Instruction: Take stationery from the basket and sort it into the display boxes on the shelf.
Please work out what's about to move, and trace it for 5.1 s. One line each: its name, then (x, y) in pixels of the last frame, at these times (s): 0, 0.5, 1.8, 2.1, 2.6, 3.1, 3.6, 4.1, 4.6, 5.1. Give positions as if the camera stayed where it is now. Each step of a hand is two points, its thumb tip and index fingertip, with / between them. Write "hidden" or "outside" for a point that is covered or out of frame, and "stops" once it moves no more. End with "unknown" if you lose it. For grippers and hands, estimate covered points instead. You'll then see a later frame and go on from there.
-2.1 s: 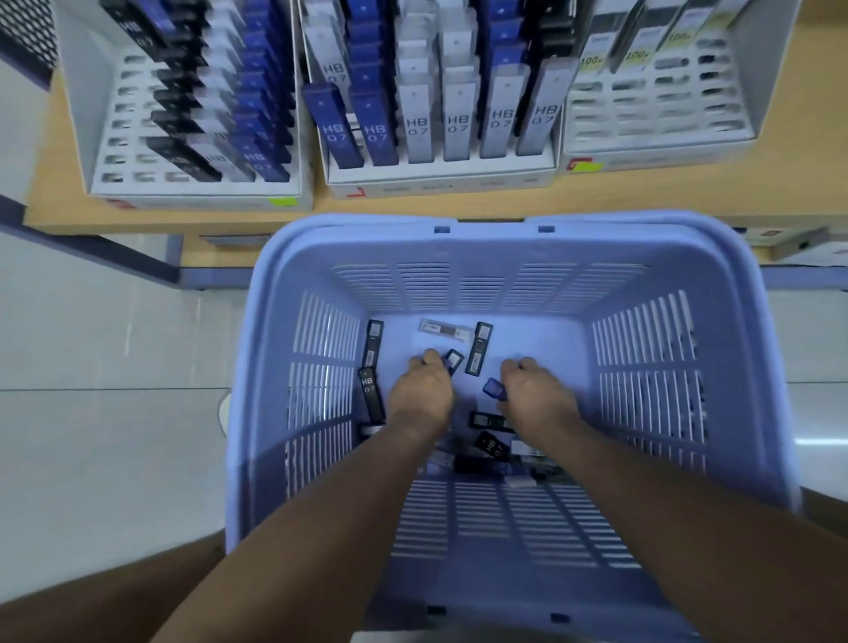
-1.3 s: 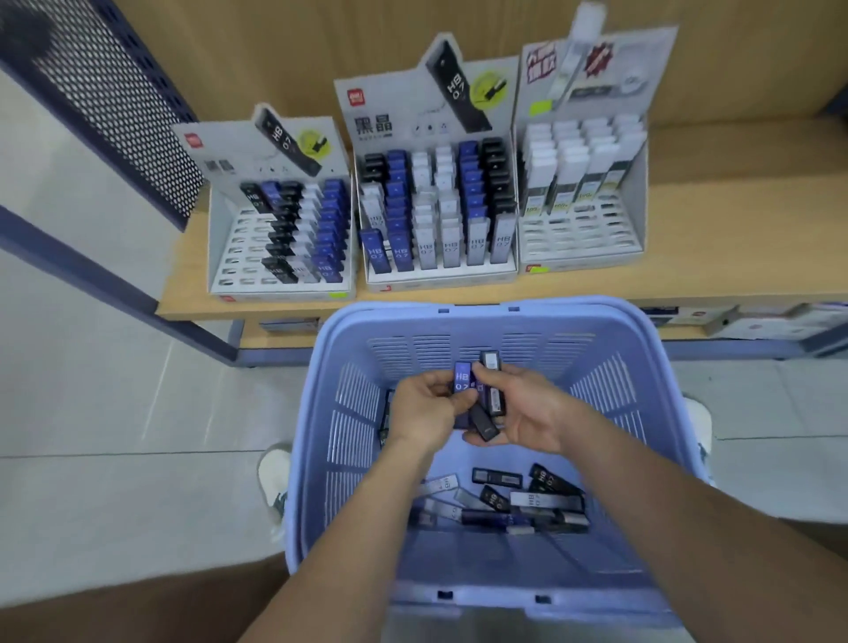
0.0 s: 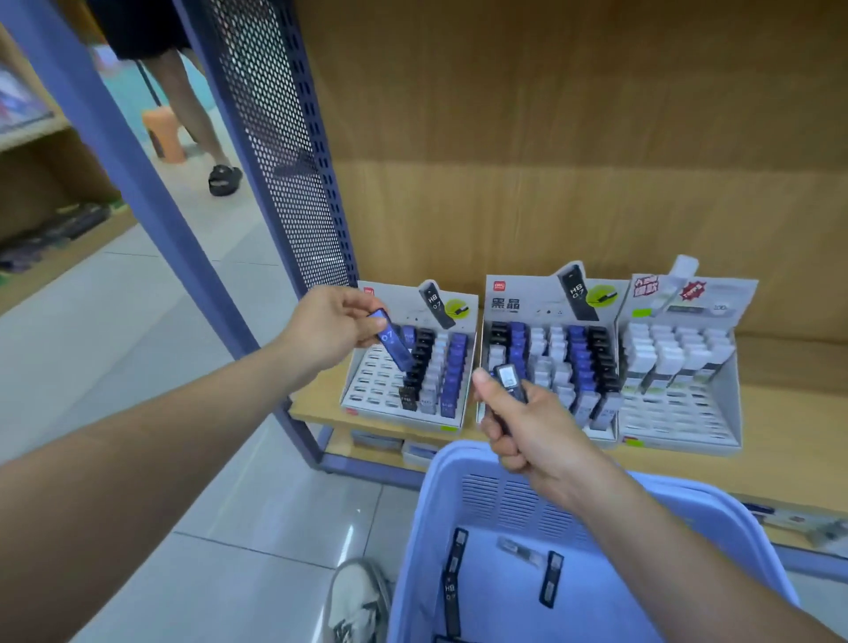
blue pencil lead case: (392, 341) (401, 337) hidden (413, 335) (413, 335) (413, 335) (413, 335) (413, 335) (413, 335) hidden
black pencil lead case: (506, 413) (481, 379) (467, 351) (393, 305) (393, 338) (393, 342) (403, 338) (403, 338) hidden hidden
blue pencil lead case: hidden hidden (490, 377) (493, 373) (492, 372) (489, 372) (485, 363) (470, 337) (390, 326) (404, 345)
black pencil lead case: (510, 390) (502, 384) (506, 367) (512, 378) (513, 381) (510, 384) (512, 381) (504, 380) (512, 380) (502, 392)
left hand: (382, 322)/(384, 320) (398, 327)/(402, 322) (461, 329)/(462, 322) (382, 293)/(391, 283) (388, 328)/(394, 322) (382, 332)/(396, 327) (431, 313)/(433, 316) (455, 324)/(467, 314) (384, 315)/(387, 307) (398, 342)/(403, 334)
right hand: (471, 373)/(480, 396) (470, 369)/(455, 372) (473, 348)/(462, 366) (483, 363)/(465, 359) (484, 361)/(466, 365) (484, 366)/(464, 372) (482, 369)/(461, 371) (499, 338)/(480, 371) (503, 349)/(478, 361) (490, 370)/(463, 377)

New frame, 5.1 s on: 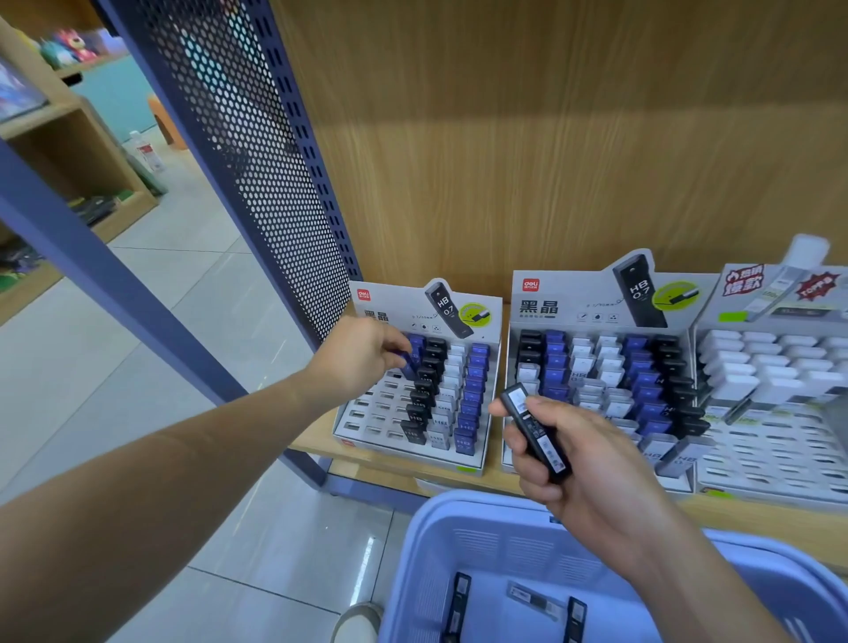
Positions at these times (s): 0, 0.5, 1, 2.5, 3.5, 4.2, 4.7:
black pencil lead case: (537, 432) (518, 421) (519, 411) (392, 362) stops
left hand: (401, 356)/(407, 345) (404, 354)/(413, 356) (499, 371)/(506, 360) (380, 345)/(391, 340) outside outside/(516, 614) outside
right hand: (521, 408)/(482, 418) (507, 414)/(477, 406) (519, 402)/(485, 396) (466, 475)/(444, 408) outside outside outside

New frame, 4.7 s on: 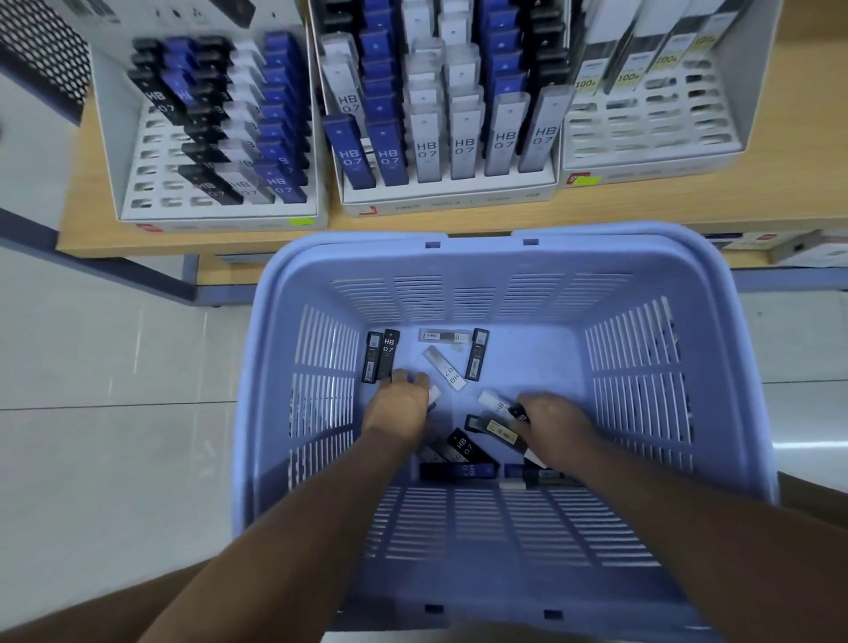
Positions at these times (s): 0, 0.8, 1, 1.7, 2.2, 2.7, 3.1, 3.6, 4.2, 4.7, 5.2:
translucent white lead case: hidden hidden hidden hidden hidden hidden outside outside (81, 32) (85, 46) (87, 48)
translucent white lead case: (496, 403) hidden hidden (531, 204) (482, 8) outside outside (333, 16) (320, 76) (300, 81) (289, 74)
blue pencil lead case: hidden hidden hidden (580, 318) (553, 136) outside outside outside (373, 46) (351, 48) (340, 44)
black pencil lead case: hidden hidden hidden hidden hidden hidden hidden hidden (355, 143) (338, 134) (328, 127)
blue pencil lead case: hidden hidden hidden hidden (513, 233) (408, 120) (294, 37) (394, 39) (371, 98) (351, 103) (344, 100)
left hand: (422, 420)/(417, 382) (472, 325)/(471, 353) (454, 282)/(479, 329) (447, 189)/(438, 132) outside/(335, 38) outside outside outside (53, 3)/outside (57, 19)/(87, 13) (84, 27)/(109, 26)
right hand: (509, 416)/(520, 409) (471, 311)/(449, 361) (482, 304)/(464, 358) (514, 289)/(502, 341) (326, 239)/(449, 240) (239, 42)/(279, 84) (177, 5)/(207, 66) (322, 21)/(320, 37) (306, 82)/(303, 95) (287, 91)/(285, 106) (275, 90)/(277, 112)

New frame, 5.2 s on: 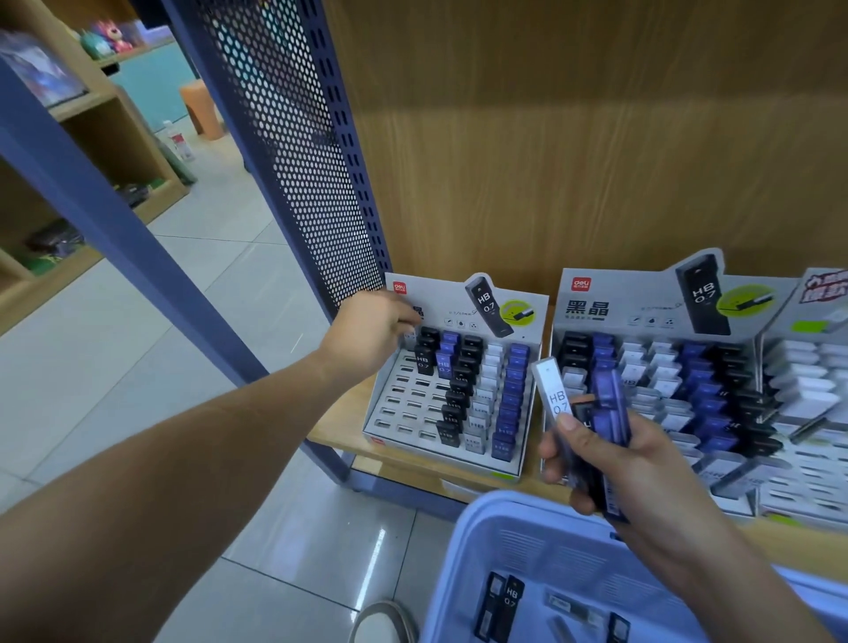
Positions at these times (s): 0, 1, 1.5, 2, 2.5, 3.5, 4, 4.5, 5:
translucent white lead case: (555, 402) (530, 408) (595, 394) (660, 372) (590, 406) (578, 410) (582, 414) (615, 424) (615, 424)
blue pencil lead case: (611, 407) (605, 403) (666, 414) outside outside outside outside (807, 440) (668, 343)
black pencil lead case: (588, 453) (619, 468) (637, 477) (820, 432) (844, 464) (807, 479) (767, 477) (760, 500) (721, 450)
blue pencil lead case: (606, 440) (589, 429) (708, 454) outside outside outside (831, 523) (828, 552) (766, 489)
left hand: (404, 321)/(415, 320) (520, 360)/(518, 356) (571, 337)/(584, 327) (643, 270)/(633, 285) (579, 363)/(575, 353) (571, 389)/(569, 387) (578, 385)/(579, 390) (786, 393)/(774, 407) (656, 285)/(642, 293)
right hand: (556, 421)/(545, 427) (537, 416)/(540, 409) (604, 412)/(588, 427) (798, 397)/(782, 386) (837, 416)/(773, 410) (803, 433)/(734, 408) (763, 427)/(697, 411) (729, 447)/(675, 454) (705, 386)/(659, 392)

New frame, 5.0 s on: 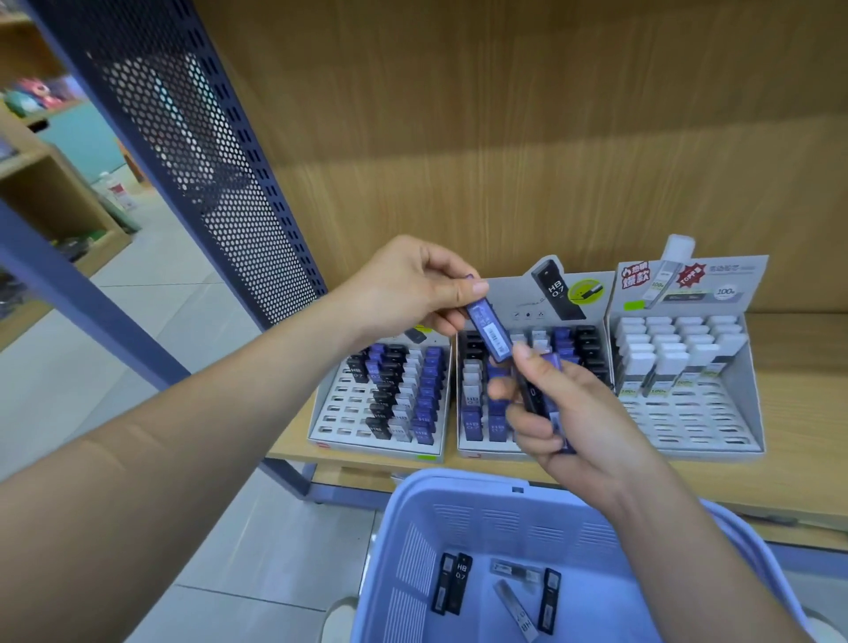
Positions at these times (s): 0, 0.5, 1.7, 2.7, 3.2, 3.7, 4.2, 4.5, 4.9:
blue pencil lead case: (488, 327) (412, 331) (371, 381) (369, 381) (369, 381) (369, 381) (369, 381) (369, 381) hidden
black pencil lead case: (531, 396) (458, 387) (456, 411) (387, 332) (346, 376) (354, 379) (353, 382) (355, 379) hidden
blue pencil lead case: (558, 418) (479, 411) (476, 414) (471, 423) (461, 399) (454, 406) (446, 405) (440, 408) (442, 399)
left hand: (482, 289)/(480, 295) (399, 313)/(406, 309) (367, 372)/(367, 371) (369, 314)/(377, 302) (339, 359)/(348, 349) (345, 368)/(357, 359) (338, 372)/(351, 368) (344, 365)/(354, 361) (428, 362)/(433, 361)
right hand: (512, 354)/(496, 364) (439, 351)/(430, 372) (457, 365)/(415, 383) (440, 369)/(415, 392) (442, 387)/(421, 387) (444, 384)/(411, 398) (440, 388)/(408, 398) (436, 390)/(418, 395) (438, 380)/(430, 382)

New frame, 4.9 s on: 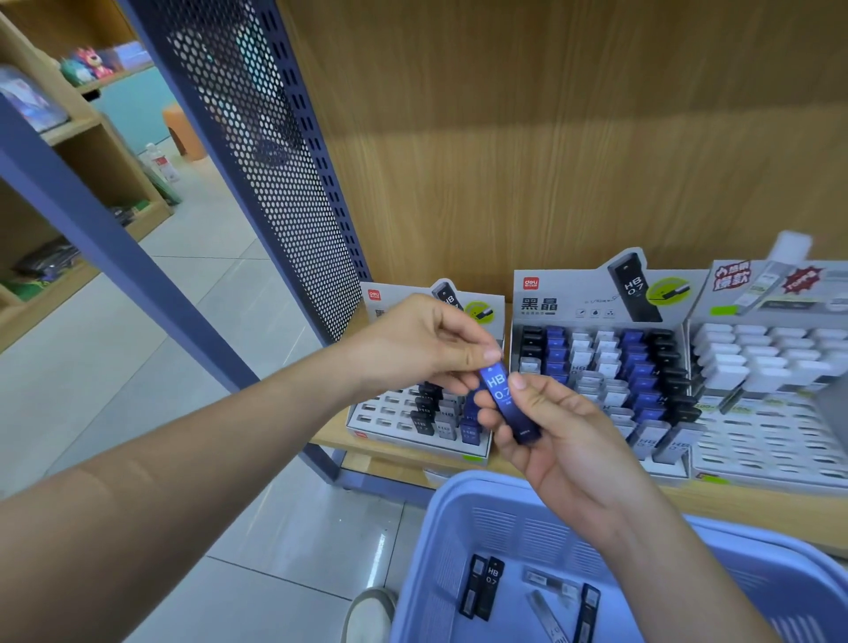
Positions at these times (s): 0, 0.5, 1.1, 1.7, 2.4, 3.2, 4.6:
blue pencil lead case: (509, 402) (398, 351) (408, 379) stops
left hand: (495, 359)/(499, 358) (385, 330)/(393, 324) (408, 366)/(415, 355) (406, 372)/(416, 367) (542, 489)/(568, 502) outside outside
right hand: (509, 380)/(497, 381) (484, 423)/(468, 407) (465, 464)/(460, 398) (469, 454)/(463, 392) (632, 570)/(614, 557) outside (661, 633)/(644, 631)

